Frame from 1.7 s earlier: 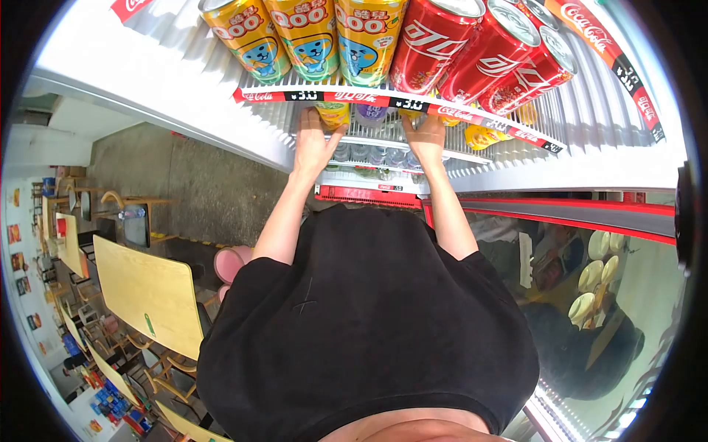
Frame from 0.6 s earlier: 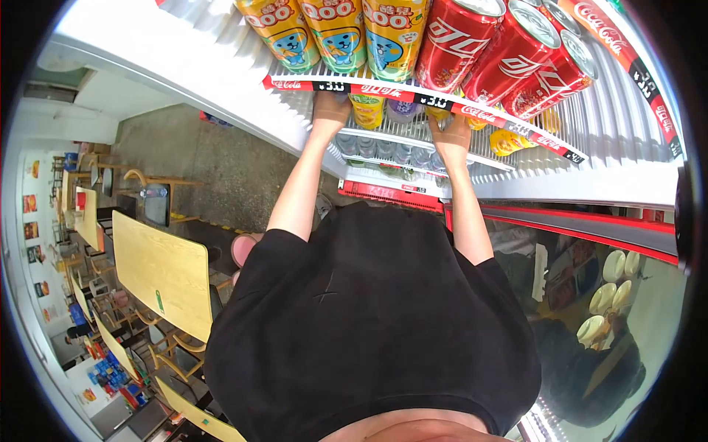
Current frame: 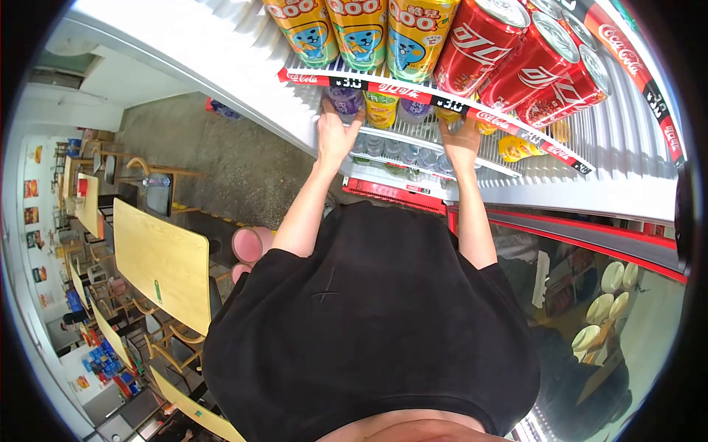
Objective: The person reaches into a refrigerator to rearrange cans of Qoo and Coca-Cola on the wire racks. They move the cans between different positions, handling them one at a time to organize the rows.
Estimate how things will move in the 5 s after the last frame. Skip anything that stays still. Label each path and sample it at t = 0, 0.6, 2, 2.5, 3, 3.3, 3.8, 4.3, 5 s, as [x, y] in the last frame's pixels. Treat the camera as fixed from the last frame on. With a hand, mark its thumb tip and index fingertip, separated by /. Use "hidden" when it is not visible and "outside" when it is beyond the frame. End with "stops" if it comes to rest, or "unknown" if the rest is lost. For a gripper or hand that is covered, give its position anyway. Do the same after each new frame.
purple drink bottle: [414, 109] [414, 109] [417, 110] [425, 118] [426, 119] [428, 118] [428, 117] [433, 118] [436, 119]
left hand: [362, 113]/[333, 95] [359, 141]/[344, 124] [396, 152]/[396, 128] [404, 133]/[406, 110] [401, 127]/[403, 118] [397, 130]/[401, 124] [395, 131]/[402, 124] [394, 133]/[400, 129] [389, 134]/[397, 133]
right hand: [442, 120]/[466, 105] [439, 115]/[461, 108] [403, 114]/[426, 92] [411, 121]/[435, 109] [408, 119]/[442, 108] [410, 120]/[442, 107] [407, 120]/[440, 107] [408, 129]/[445, 110] [411, 130]/[449, 111]

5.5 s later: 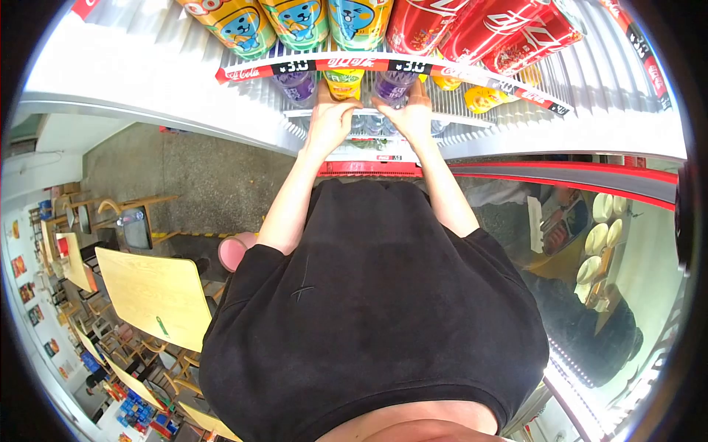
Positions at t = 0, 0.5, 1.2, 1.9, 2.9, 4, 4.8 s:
yellow drink bottle: [423, 78] [423, 78] [423, 78] [426, 82] [436, 87] [429, 92] [429, 92]
yellow drink bottle: [486, 98] [486, 98] [486, 98] [486, 98] [486, 98] [491, 97] [468, 96]
right hand: [372, 102]/[403, 77] [444, 86]/[439, 77] [431, 86]/[439, 74] [409, 88]/[434, 68] [412, 101]/[437, 82] [471, 99]/[498, 100] [443, 102]/[469, 94]

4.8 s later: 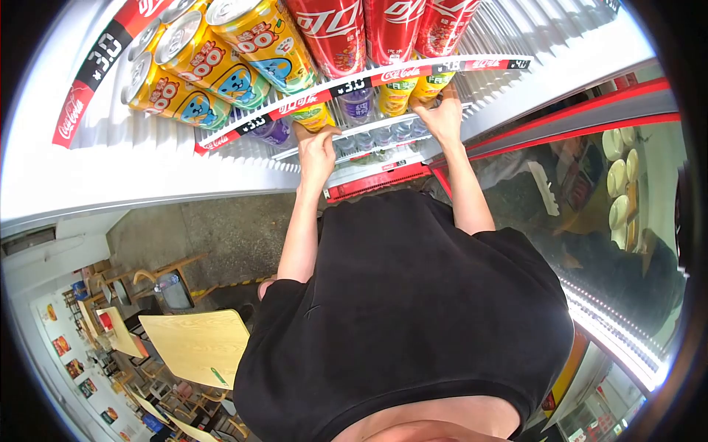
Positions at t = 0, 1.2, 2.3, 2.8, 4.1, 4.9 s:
left hand: [329, 134]/[338, 132] [327, 135]/[335, 133] [331, 137]/[338, 120] [341, 133]/[339, 116] [381, 136]/[378, 116] [377, 137]/[370, 111]
right hand: [412, 100]/[435, 83] [423, 75]/[423, 59] [437, 92]/[463, 82] stops

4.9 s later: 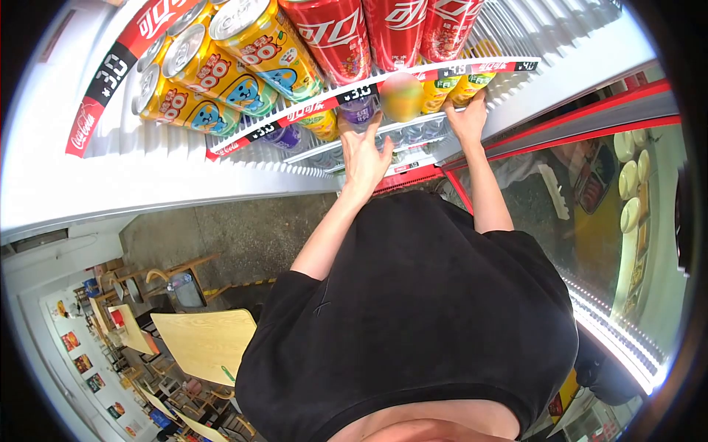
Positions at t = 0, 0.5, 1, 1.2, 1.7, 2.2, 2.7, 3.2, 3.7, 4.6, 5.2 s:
left hand: [387, 141]/[379, 115] [409, 164]/[407, 138] [419, 141]/[418, 110] [415, 138]/[414, 108] [408, 142]/[411, 115] [385, 165]/[385, 142] [379, 165]/[380, 153] [343, 154]/[341, 147] [308, 151]/[265, 149] [307, 135]/[270, 136] [305, 155]/[270, 150]
right hand: [446, 99]/[471, 85] [446, 99]/[471, 85] [445, 99]/[471, 85] [447, 99]/[472, 86] [448, 98]/[475, 84] [432, 112]/[452, 100] [421, 103]/[445, 88] [410, 100]/[436, 82] [410, 103]/[435, 84] [448, 100]/[480, 86] [451, 100]/[473, 88]

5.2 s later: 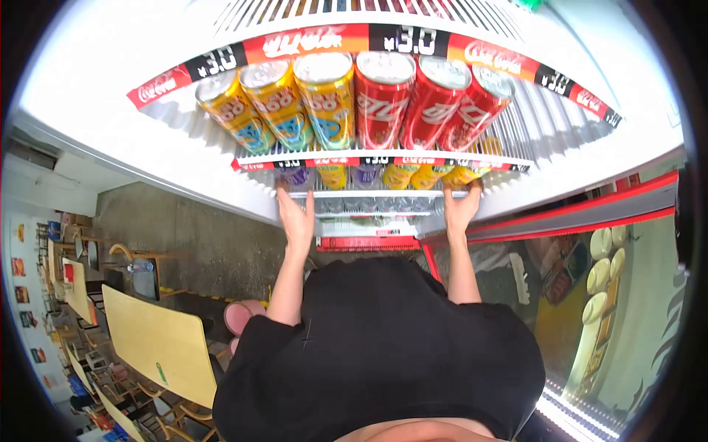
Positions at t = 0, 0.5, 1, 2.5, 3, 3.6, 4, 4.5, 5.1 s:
yellow drink bottle: [466, 175] [452, 179] stops
red Coca-Cola can: [476, 108] [476, 108] [477, 109] [495, 96] [508, 93] [497, 86] stops
red Coca-Cola can: [435, 104] [435, 104] [435, 104] [435, 104] [435, 104] [435, 104] [454, 102] [460, 96] [422, 95]
left hand: [309, 194]/[279, 179] [333, 210]/[329, 198] [344, 143]/[327, 83] [466, 81]/[432, 58] [459, 106]/[443, 38] [428, 99]/[427, 37] [436, 102]/[426, 49] [444, 103]/[434, 66] [448, 106]/[428, 92]
right hand: [448, 183]/[470, 176] [468, 190]/[466, 191] [505, 113]/[512, 87] [470, 109]/[498, 81] [487, 102]/[531, 89] [457, 118]/[466, 118] [421, 131]/[461, 111] [441, 115]/[480, 103] [428, 131]/[450, 119]

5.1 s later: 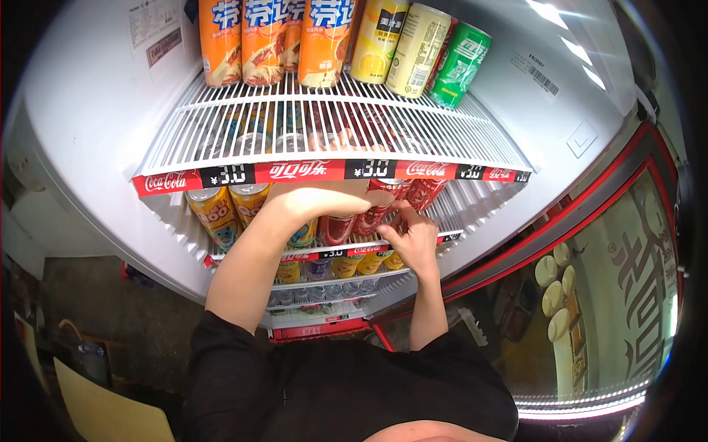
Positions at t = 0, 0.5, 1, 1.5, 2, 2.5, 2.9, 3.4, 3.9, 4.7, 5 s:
red Coca-Cola can: [377, 206] [377, 208] [405, 200] [398, 197] [397, 197] [397, 201] [384, 199] stops
red Coca-Cola can: [336, 225] [336, 225] [336, 225] [344, 211] [353, 209] [356, 206] [354, 206] [352, 206] [347, 204] [350, 200] [351, 199]
left hand: [392, 205]/[373, 194] [402, 200]/[384, 194] [390, 208]/[376, 147] [363, 214]/[347, 158] [372, 189]/[343, 137] [368, 207]/[341, 135] [363, 208]/[341, 137] [358, 205]/[341, 159] [360, 194]/[349, 165] [364, 184]/[348, 132] [367, 183]/[346, 129]
right hand: [374, 225]/[390, 211] [366, 236]/[386, 216] [376, 219]/[412, 203] [379, 217]/[414, 207] [376, 217]/[411, 209] [376, 216]/[409, 209] [353, 228]/[372, 222] [342, 231]/[366, 233] [350, 226]/[366, 234] [342, 235]/[339, 225] [339, 229]/[335, 214]

